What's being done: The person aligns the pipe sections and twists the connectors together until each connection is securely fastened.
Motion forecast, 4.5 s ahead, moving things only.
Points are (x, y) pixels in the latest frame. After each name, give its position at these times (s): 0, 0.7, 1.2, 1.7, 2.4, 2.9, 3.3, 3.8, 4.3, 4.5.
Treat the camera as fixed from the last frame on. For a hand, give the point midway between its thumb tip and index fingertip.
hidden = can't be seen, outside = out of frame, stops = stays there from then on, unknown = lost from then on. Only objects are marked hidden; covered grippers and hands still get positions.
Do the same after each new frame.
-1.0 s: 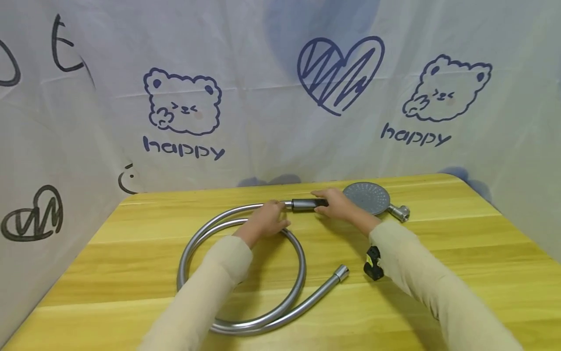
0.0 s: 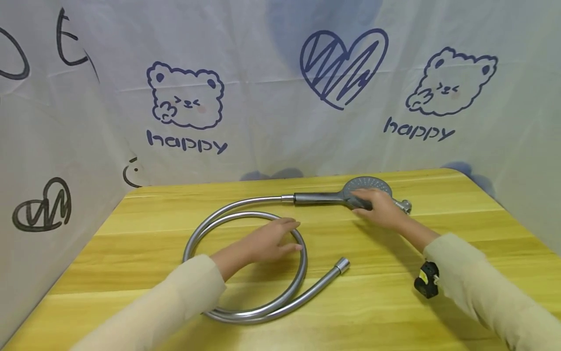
coiled silver hose with shower head: (251, 214) (251, 214) (251, 214) (250, 215) (249, 213) (246, 209) stops
small chrome angle valve: (404, 206) (404, 206) (402, 205) (402, 207) (402, 209) (404, 212) (406, 214) stops
left hand: (298, 231) (294, 266) (287, 290) (282, 295) (276, 294) (269, 287) (264, 282) (265, 281) (295, 270) (304, 268)
right hand: (347, 199) (381, 199) (391, 202) (390, 205) (393, 208) (395, 210) (398, 212) (401, 213) (403, 216) (404, 216)

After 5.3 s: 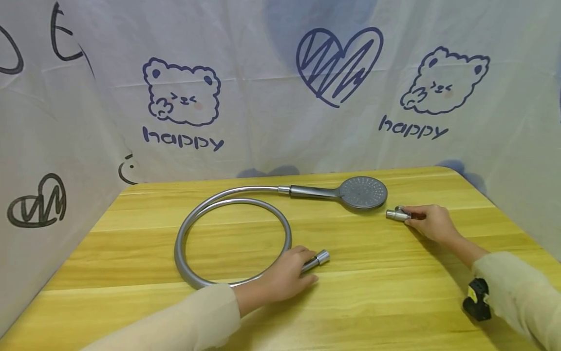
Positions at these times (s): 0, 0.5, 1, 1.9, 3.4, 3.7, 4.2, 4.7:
small chrome angle valve: (399, 215) (398, 217) (393, 221) (366, 238) (342, 248) stops
right hand: (396, 213) (397, 216) (392, 219) (367, 236) (344, 243) stops

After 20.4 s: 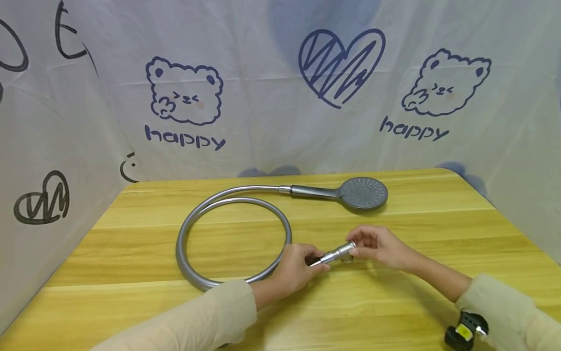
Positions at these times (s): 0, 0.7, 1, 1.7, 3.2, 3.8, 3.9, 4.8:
small chrome angle valve: (345, 251) (345, 253) (346, 253) (345, 257) (339, 264) stops
left hand: (324, 258) (324, 259) (324, 259) (323, 262) (316, 267) stops
right hand: (343, 243) (342, 243) (344, 246) (343, 248) (336, 253) stops

